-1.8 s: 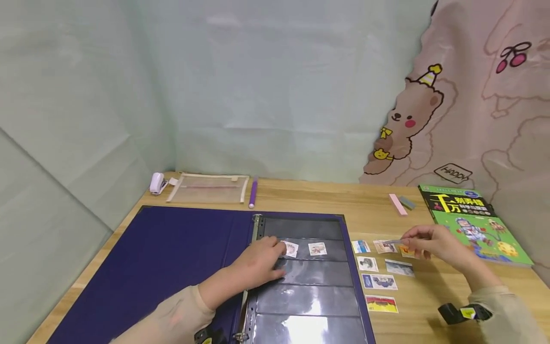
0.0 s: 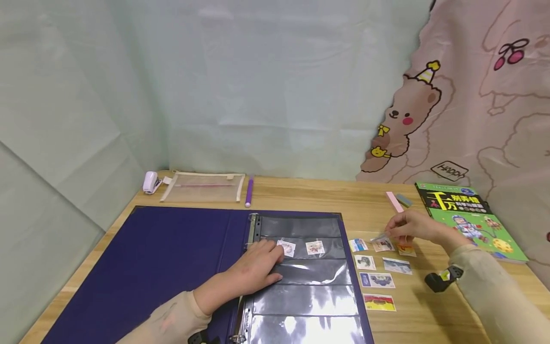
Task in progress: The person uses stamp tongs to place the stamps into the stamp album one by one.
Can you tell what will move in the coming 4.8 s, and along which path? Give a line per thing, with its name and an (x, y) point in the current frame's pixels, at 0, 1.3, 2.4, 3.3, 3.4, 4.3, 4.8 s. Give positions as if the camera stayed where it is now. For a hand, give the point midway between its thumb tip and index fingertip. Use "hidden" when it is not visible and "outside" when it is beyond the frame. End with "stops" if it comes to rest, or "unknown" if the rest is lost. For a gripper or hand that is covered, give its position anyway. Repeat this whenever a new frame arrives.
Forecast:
metal stamp tongs: (382, 236) (378, 239) (369, 231) (329, 233) (323, 234) (301, 253) (300, 258)
blue and white stamp: (358, 245) (358, 248) (347, 236) (307, 238) (301, 240) (281, 263) (281, 271)
left hand: (271, 271) (272, 271) (269, 265) (262, 263) stops
right hand: (380, 236) (375, 239) (368, 229) (325, 231) (320, 233) (297, 251) (295, 258)

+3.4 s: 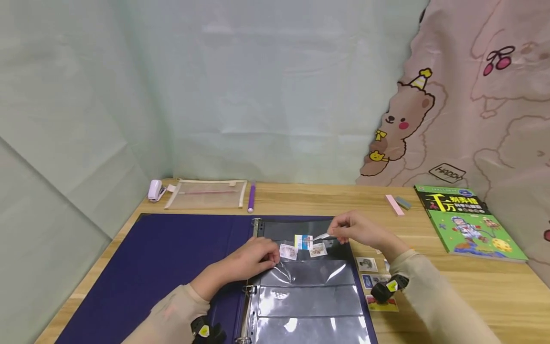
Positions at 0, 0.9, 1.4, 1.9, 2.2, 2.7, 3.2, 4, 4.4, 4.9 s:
metal stamp tongs: (325, 236) (304, 255) (303, 260) (306, 261) (309, 257) (315, 251) (329, 242) (371, 240) (387, 242) (402, 238)
blue and white stamp: (303, 242) (284, 265) (284, 273) stops
right hand: (321, 235) (299, 253) (298, 260) (303, 259) (307, 256) (312, 249) (326, 243) (372, 240) (388, 242) (403, 240)

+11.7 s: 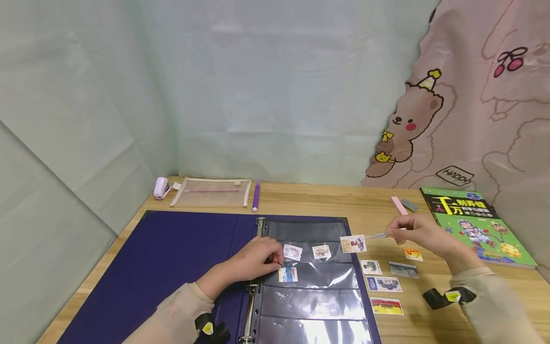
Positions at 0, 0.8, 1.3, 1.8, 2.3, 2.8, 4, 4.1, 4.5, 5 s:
metal stamp tongs: (380, 236) (350, 240) (342, 243) (336, 248) (336, 254) (338, 257) (341, 256) (340, 256) (341, 255) (347, 248)
beige picture stamp: (353, 244) (324, 250) (315, 251) (310, 256) (311, 264) (314, 271) stops
right hand: (382, 235) (351, 240) (341, 244) (335, 250) (334, 254) (337, 257) (339, 254) (339, 254) (340, 253) (347, 247)

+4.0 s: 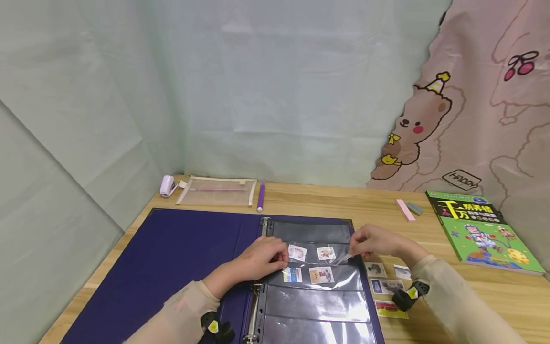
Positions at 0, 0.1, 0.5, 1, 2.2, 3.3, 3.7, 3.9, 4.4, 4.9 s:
metal stamp tongs: (345, 258) (345, 258) (346, 257) (352, 250) (403, 241) (450, 256) (452, 257) (453, 257) (449, 256) (446, 254)
right hand: (344, 256) (344, 256) (345, 255) (352, 248) (404, 241) (451, 256) (453, 258) (453, 259) (450, 256) (447, 254)

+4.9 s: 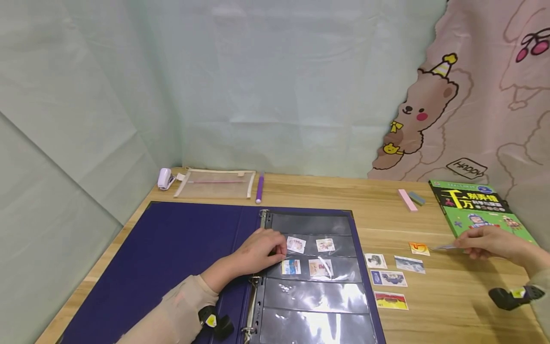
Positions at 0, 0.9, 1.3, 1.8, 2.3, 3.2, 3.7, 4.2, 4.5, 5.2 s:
metal stamp tongs: (449, 247) (446, 246) (444, 245) (447, 243) (447, 234) (410, 231) (384, 238) (370, 239) (366, 241) (366, 249)
orange and yellow stamp: (419, 248) (419, 248) (417, 249) (418, 247) (418, 240) (381, 237) (357, 245) (345, 244) (340, 246) (342, 256)
right hand: (449, 246) (445, 247) (445, 245) (447, 241) (450, 234) (412, 230) (386, 237) (371, 238) (366, 240) (365, 248)

